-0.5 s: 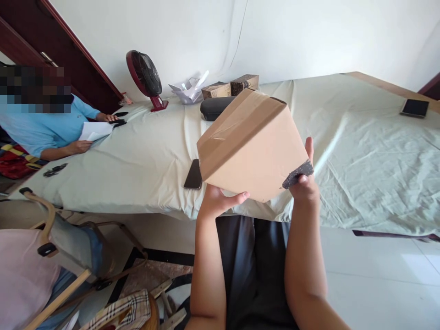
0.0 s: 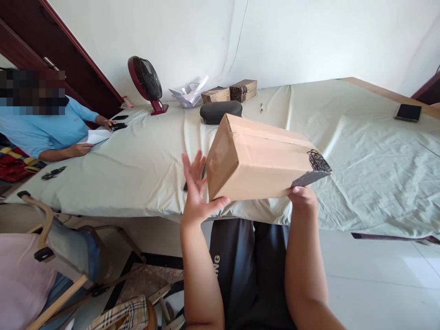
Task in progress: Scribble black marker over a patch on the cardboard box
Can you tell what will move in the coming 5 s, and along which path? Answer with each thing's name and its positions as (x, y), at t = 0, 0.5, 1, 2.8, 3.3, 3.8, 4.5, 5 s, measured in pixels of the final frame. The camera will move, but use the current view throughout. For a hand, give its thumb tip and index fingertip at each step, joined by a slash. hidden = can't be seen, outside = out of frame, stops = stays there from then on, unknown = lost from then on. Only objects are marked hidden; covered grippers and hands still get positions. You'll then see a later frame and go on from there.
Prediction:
cardboard box with black scribbled corner: (263, 159) (261, 158) (269, 157) (254, 164) (244, 160) (242, 161) (240, 170) (223, 178)
left hand: (232, 200)/(189, 153) (226, 188)/(221, 172) (237, 198)/(234, 184) (234, 202)/(213, 160) (226, 188)/(196, 154) (226, 184)/(195, 152) (238, 191)/(222, 181) (222, 196)/(206, 186)

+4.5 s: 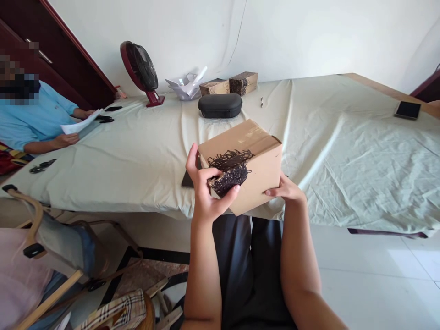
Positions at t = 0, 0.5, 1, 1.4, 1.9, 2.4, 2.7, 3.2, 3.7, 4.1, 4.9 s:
cardboard box with black scribbled corner: (241, 165) (223, 174) (223, 171) (229, 170) (232, 169) (235, 166) (235, 165) (235, 156) stops
black marker pen: hidden (274, 170) (274, 170) (286, 163) (306, 149) (259, 184) (253, 190) (260, 204) (264, 191) (275, 163) (291, 179)
left hand: (239, 187)/(222, 176) (222, 192)/(206, 182) (220, 183)/(186, 152) (225, 184)/(191, 152) (229, 182)/(199, 151) (237, 180)/(202, 150) (239, 179)/(202, 150) (246, 177)/(205, 150) (247, 173)/(218, 149) (250, 177)/(218, 150) (252, 178)/(216, 150)
right hand: (263, 193)/(254, 166) (248, 196)/(235, 168) (261, 157)/(266, 151) (259, 159)/(261, 157) (294, 158)/(287, 150) (242, 170)/(245, 169) (236, 176)/(237, 177) (239, 183)/(238, 188) (241, 174)/(242, 177) (251, 158)/(254, 162) (264, 168)/(269, 171)

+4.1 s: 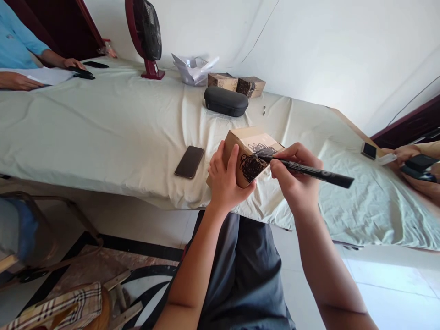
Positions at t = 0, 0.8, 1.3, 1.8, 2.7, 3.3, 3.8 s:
cardboard box with black scribbled corner: (250, 156) (251, 155) (231, 156) (232, 154) (233, 154) (232, 154) hidden
black marker pen: (306, 171) (312, 189) (284, 210) (270, 176) (269, 171) stops
left hand: (257, 179)/(236, 145) (258, 180)/(233, 145) (239, 173)/(205, 142) (236, 176)/(205, 147) (234, 176)/(203, 145) (233, 174)/(202, 143) unknown
right hand: (272, 161)/(277, 165) (280, 173)/(285, 177) (271, 197)/(276, 190) (271, 182)/(268, 173) (256, 165)/(253, 164) (259, 165)/(256, 160) (264, 167)/(260, 162)

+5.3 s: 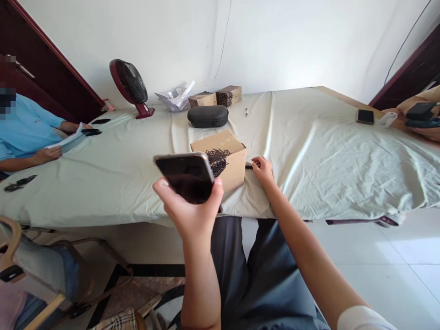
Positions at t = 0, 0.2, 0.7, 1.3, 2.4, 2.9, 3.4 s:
black smartphone: (188, 181) (202, 177) (203, 176) (204, 175) (172, 179) (172, 178) (182, 177)
left hand: (216, 179)/(180, 180) (223, 177)/(191, 181) (222, 171)/(193, 179) (222, 173)/(194, 177) (188, 175)/(161, 173) (182, 170)/(162, 171) (190, 168)/(176, 171)

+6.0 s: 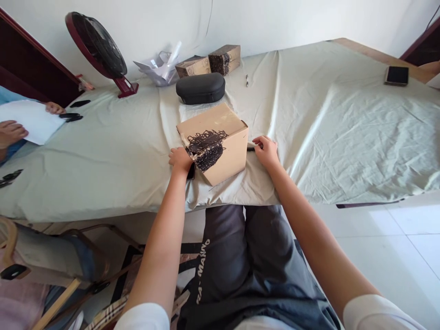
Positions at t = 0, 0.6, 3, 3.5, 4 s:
cardboard box with black scribbled corner: (214, 143) (214, 143) (236, 118) (255, 120) (246, 161)
left hand: (189, 151)/(182, 148) (186, 152)/(172, 149) (212, 165)/(171, 138) (220, 176)/(181, 138) (225, 184)/(183, 138)
right hand: (257, 148)/(252, 145) (257, 148)/(252, 145) (268, 154)/(260, 125) (277, 160)/(275, 107) (338, 162)/(270, 120)

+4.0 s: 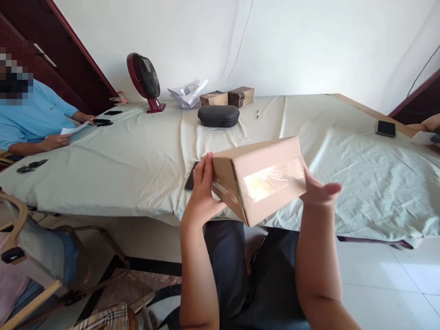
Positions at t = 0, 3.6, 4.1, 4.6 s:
cardboard box with black scribbled corner: (257, 178) (257, 166) (263, 164) (256, 165)
left hand: (235, 197)/(210, 153) (232, 184)/(226, 158) (240, 184)/(237, 158) (243, 188)/(217, 154)

